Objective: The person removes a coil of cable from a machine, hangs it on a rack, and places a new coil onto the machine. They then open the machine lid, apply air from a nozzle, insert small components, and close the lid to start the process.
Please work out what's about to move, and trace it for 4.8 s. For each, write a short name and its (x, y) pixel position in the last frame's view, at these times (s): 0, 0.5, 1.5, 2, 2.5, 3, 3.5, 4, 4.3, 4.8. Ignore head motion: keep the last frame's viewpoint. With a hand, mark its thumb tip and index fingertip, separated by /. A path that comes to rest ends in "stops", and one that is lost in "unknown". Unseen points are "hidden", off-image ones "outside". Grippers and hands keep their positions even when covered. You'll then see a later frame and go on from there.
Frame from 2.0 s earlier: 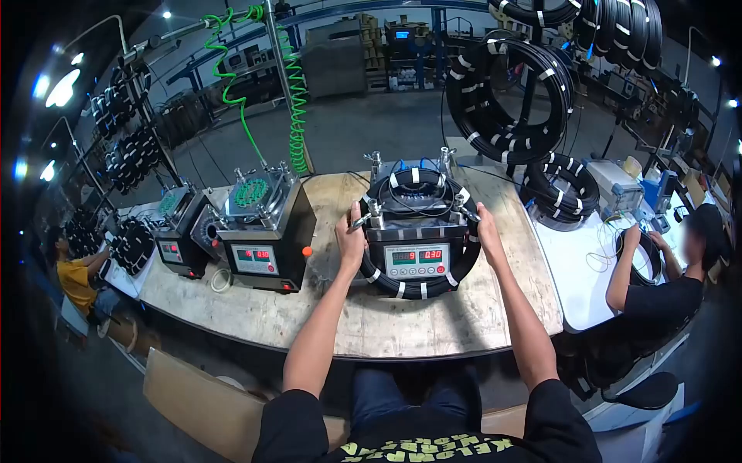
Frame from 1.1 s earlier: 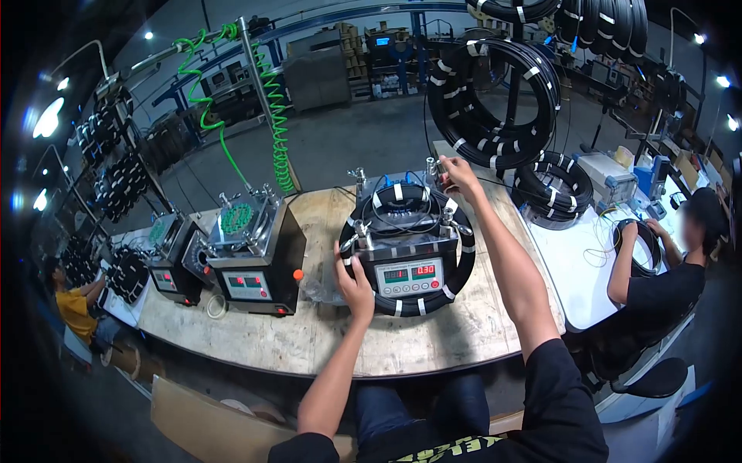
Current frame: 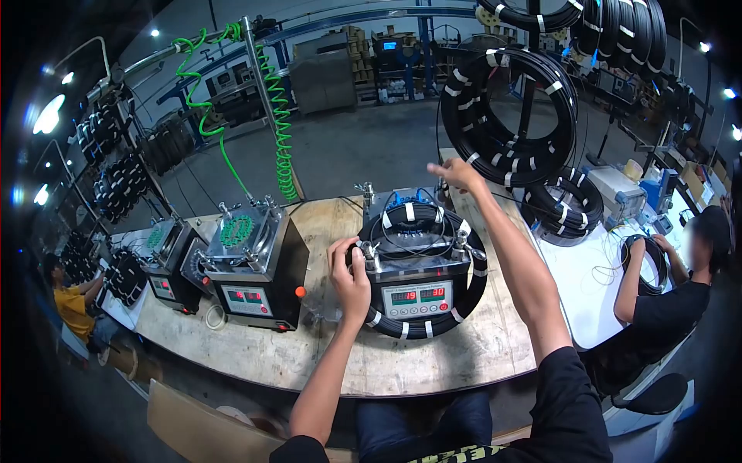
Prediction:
left hand: (353, 253)/(354, 244) (353, 256)/(351, 242) (359, 175)/(359, 182) (356, 178)/(358, 190) (362, 168)/(387, 183) (354, 251)/(351, 239) (357, 263)/(352, 252) (355, 265)/(344, 253) (362, 261)/(350, 244) (361, 261)/(351, 246)
right hand: (428, 171)/(445, 173) (429, 187)/(427, 164) (469, 259)/(478, 232) (470, 260)/(478, 234) (470, 260)/(479, 234) (471, 263)/(480, 235) (473, 261)/(480, 236) (477, 245)/(476, 242) (475, 252)/(483, 231) (461, 257)/(482, 224)

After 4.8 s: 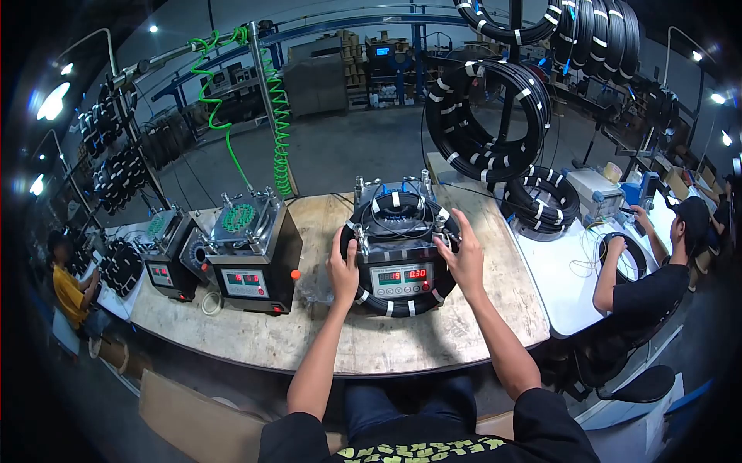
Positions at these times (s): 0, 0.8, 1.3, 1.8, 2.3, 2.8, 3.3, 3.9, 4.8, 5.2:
black cable coil with white tape and blue connectors: (401, 256) (403, 253) (402, 253) (402, 254) (398, 255) (398, 254) (397, 255) (400, 258) (400, 256) (404, 285)
right hand: (439, 238)/(457, 209) (403, 191)/(404, 183) (406, 187)/(402, 182) (416, 181)/(422, 181) (427, 187)/(431, 189) (428, 187)/(431, 188) (429, 185)/(432, 189) (439, 252)/(434, 258) (450, 254)/(459, 237) (466, 283)/(477, 254)

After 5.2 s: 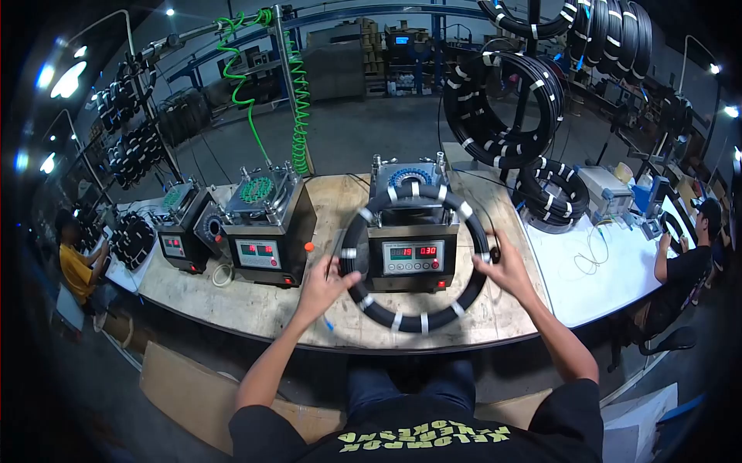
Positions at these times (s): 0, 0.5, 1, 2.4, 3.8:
black cable coil with white tape and blue connectors: (415, 257) (413, 345) stops
square metal fixture plate with blue ring: (410, 182) (410, 182) (410, 182) (377, 149) (374, 147)
left hand: (357, 276)/(342, 268) (366, 349)/(349, 347) (367, 276)/(358, 274) (367, 164)/(362, 167) (304, 124)/(314, 127)
right hand: (475, 259)/(487, 233) (462, 337)/(475, 328) (464, 267)/(467, 260) (440, 170)/(442, 164) (425, 169)/(425, 157)

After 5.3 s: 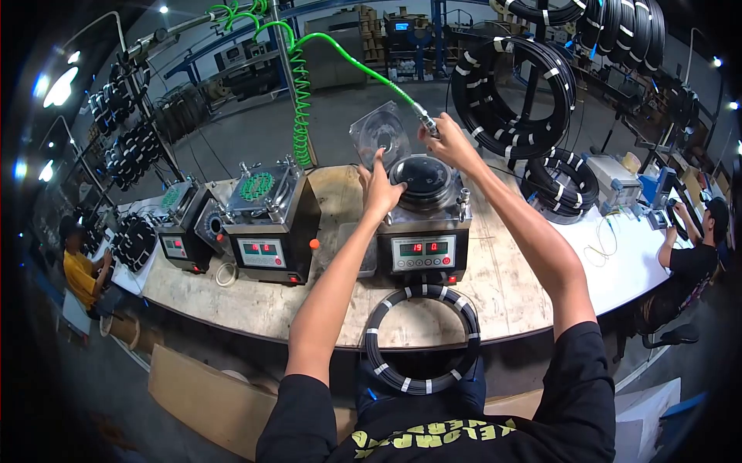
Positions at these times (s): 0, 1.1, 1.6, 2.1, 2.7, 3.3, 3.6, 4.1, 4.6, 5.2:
metal spray gun on green hose: (432, 130) (418, 118) (441, 123) (449, 129) (430, 133) (448, 112) (431, 118) (339, 156) (323, 148) (286, 157)
round black polishing pad: (421, 177) (421, 177) (428, 174) (423, 164) (386, 144) (425, 174) (421, 175) stops
left hand: (403, 186)/(380, 148) (385, 181)/(369, 156) (423, 193)/(415, 180) (422, 182)/(434, 169) (374, 149)/(363, 126) (404, 189)/(422, 178) (410, 171)/(419, 155) (318, 124)/(321, 102) (316, 127)/(313, 115) (291, 133)/(289, 129)
right hand: (429, 134)/(426, 131) (410, 128)/(407, 133) (434, 134)/(432, 135) (446, 140)/(444, 143) (422, 136)/(420, 135) (441, 121)/(440, 119) (422, 130)/(427, 128) (431, 182)/(430, 167) (429, 185)/(425, 176) (440, 184)/(427, 175)

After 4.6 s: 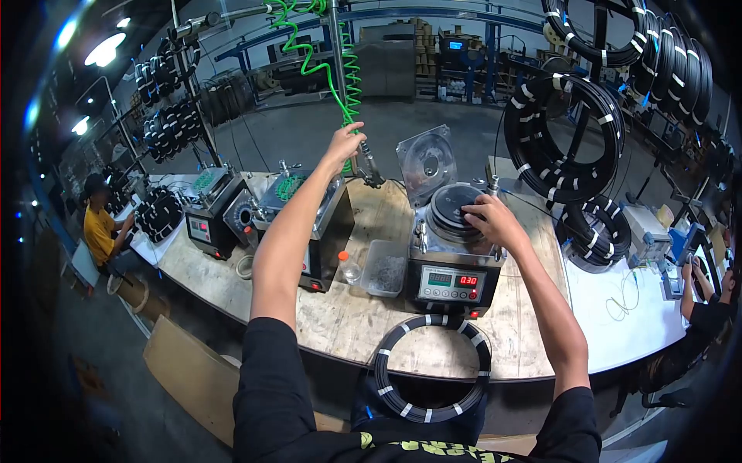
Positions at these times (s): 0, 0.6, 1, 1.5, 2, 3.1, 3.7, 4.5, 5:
metal spray gun on green hose: (368, 161) (328, 164) hidden hidden hidden hidden hidden hidden hidden
clear bottle with orange cap: (349, 269) (349, 269) (349, 269) (362, 226) (477, 180) (477, 185) (456, 184) (347, 264) (356, 277)
left hand: (363, 139)/(362, 126) (337, 140)/(335, 136) (360, 226)/(358, 202) (370, 222)/(362, 190) (476, 177)/(456, 139) (422, 207)/(402, 169) (432, 188)/(412, 167) (358, 264)/(341, 259) (395, 206)/(380, 185)
right hand: (470, 218)/(467, 208) (481, 218)/(469, 207) (483, 212)/(470, 193) (484, 207)/(480, 185) (474, 197)/(484, 172) (474, 174)/(467, 169) (458, 197)/(463, 172) (491, 202)/(485, 186) (491, 201)/(484, 187)

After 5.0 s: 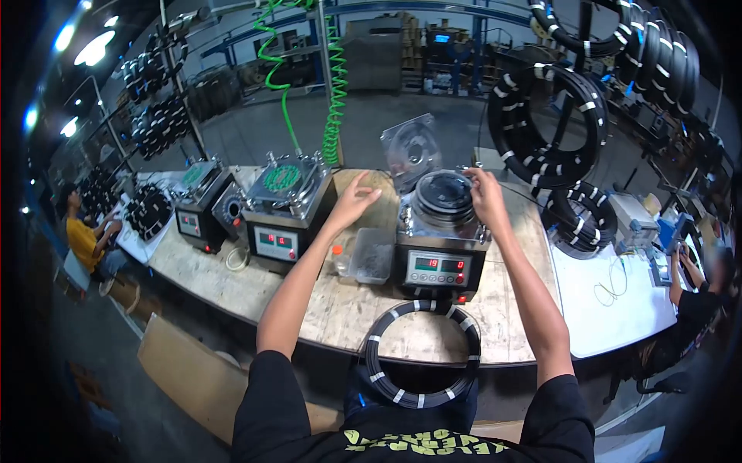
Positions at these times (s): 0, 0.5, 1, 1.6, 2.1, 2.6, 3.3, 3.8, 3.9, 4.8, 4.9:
square metal fixture plate with blue ring: (412, 152) (423, 148) (453, 162) (447, 186) (446, 192) stops
left hand: (380, 193)/(366, 173) (407, 171)/(394, 175) (432, 184)/(421, 147) (416, 188)/(409, 176) (412, 196)/(400, 173) (429, 209)/(424, 174) (439, 164)/(430, 153) (388, 232)/(387, 229) (384, 275)/(381, 271) (389, 308)/(395, 307) (397, 314)/(398, 313)
right hand: (475, 186)/(468, 172) (463, 160)/(458, 165) (479, 165)/(480, 155) (476, 189)/(482, 178) (479, 198)/(481, 188) (471, 220)/(486, 193) (455, 170)/(466, 163) (498, 232)/(498, 225) (483, 279)/(484, 280) (470, 326)/(466, 320) (467, 330)/(469, 324)

